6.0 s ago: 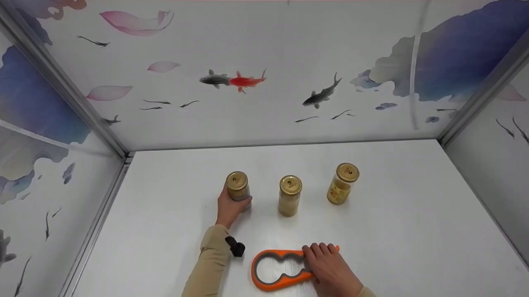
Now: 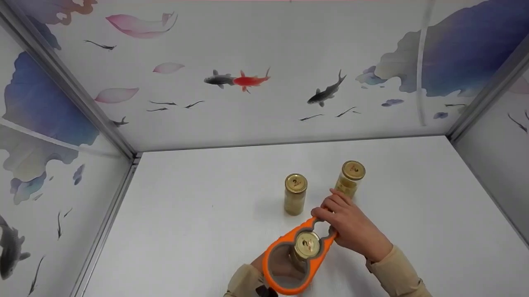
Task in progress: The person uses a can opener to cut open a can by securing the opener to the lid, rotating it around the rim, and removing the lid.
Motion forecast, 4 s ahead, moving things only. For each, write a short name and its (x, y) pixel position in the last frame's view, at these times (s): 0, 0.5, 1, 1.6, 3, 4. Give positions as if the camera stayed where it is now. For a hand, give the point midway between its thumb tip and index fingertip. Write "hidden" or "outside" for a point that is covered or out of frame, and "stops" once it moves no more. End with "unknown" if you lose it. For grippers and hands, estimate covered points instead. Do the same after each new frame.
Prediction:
orange and gray jar opener: (305, 247) (309, 242) (321, 239) (329, 239) (329, 248) (328, 248)
glass jar with blue label: hidden hidden (286, 240) (270, 217) (246, 189) (247, 191)
gold metal lid: (307, 244) (313, 237) (326, 236) (333, 238) (333, 246) (332, 247)
right hand: (328, 220) (339, 220) (352, 222) (359, 228) (356, 240) (356, 244)

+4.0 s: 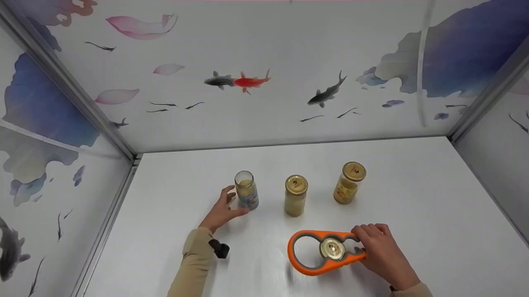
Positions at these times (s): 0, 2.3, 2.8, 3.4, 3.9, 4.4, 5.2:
orange and gray jar opener: (328, 249) (304, 236) (302, 236) (305, 241) (305, 241) (312, 238) (323, 237)
gold metal lid: (332, 248) (307, 236) (305, 236) (307, 241) (307, 241) (301, 240) (282, 234)
right hand: (356, 245) (331, 239) (330, 238) (331, 236) (333, 236) (340, 234) (351, 238)

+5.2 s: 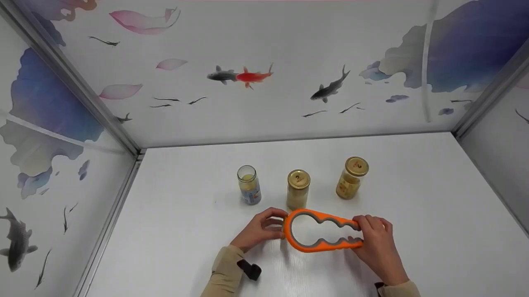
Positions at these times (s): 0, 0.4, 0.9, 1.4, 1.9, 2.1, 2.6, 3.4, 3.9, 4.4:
orange and gray jar opener: (325, 231) (326, 232) (325, 235) (326, 237) (325, 239) (325, 240) (327, 240) (330, 243) (333, 245) (336, 250)
gold metal lid: (284, 228) (272, 221) (257, 220) (252, 220) (250, 219) stops
left hand: (291, 224) (279, 220) (267, 220) (261, 221) (257, 220) (258, 220) (265, 217) (283, 211) (292, 203) (303, 195)
right hand: (353, 232) (353, 234) (351, 237) (351, 239) (352, 241) (351, 242) (353, 243) (359, 247) (362, 249) (366, 255)

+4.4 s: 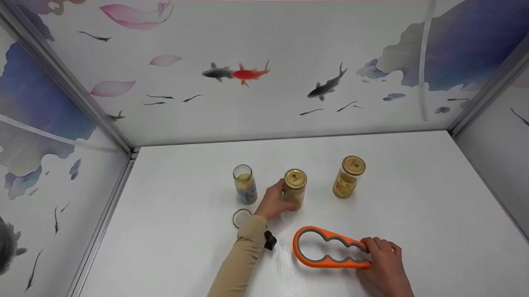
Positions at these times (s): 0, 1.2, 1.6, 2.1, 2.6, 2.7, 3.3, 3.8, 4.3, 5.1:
orange and gray jar opener: (332, 249) (338, 242) (343, 228) (332, 211) (315, 207) (314, 209) (309, 213) (306, 214) (304, 217) (305, 221)
glass jar with pale yellow contents: (294, 193) (294, 196) (294, 201) (298, 211) (303, 219) (305, 220) (306, 224) (305, 225) (303, 226) (303, 230)
gold metal lid: (295, 178) (295, 183) (295, 189) (301, 199) (307, 207) (309, 209) (311, 212) (309, 214) (308, 215) (307, 219)
left hand: (299, 194) (304, 192) (304, 197) (310, 205) (322, 209) (322, 211) (322, 215) (320, 218) (320, 219) (317, 212)
right hand: (362, 254) (367, 249) (371, 235) (362, 216) (348, 210) (347, 210) (339, 212) (337, 215) (335, 215) (332, 210)

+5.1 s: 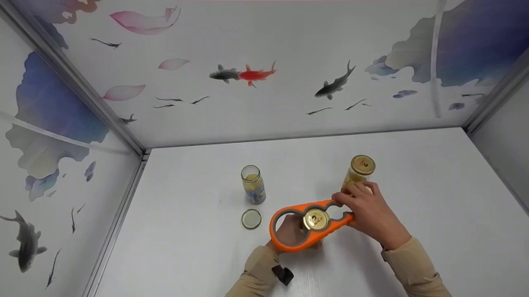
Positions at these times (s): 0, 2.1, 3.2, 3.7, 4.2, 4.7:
orange and gray jar opener: (313, 221) (316, 235) (338, 229) (342, 233) stops
glass jar with pale yellow contents: (311, 230) (311, 241) (306, 216) (300, 203) (301, 199) (301, 196)
gold metal lid: (316, 219) (320, 231) (342, 228) (347, 231) stops
left hand: (325, 212) (337, 234) (319, 219) (312, 208) (310, 202) (310, 199)
right hand: (341, 210) (343, 212) (369, 220) (373, 226) stops

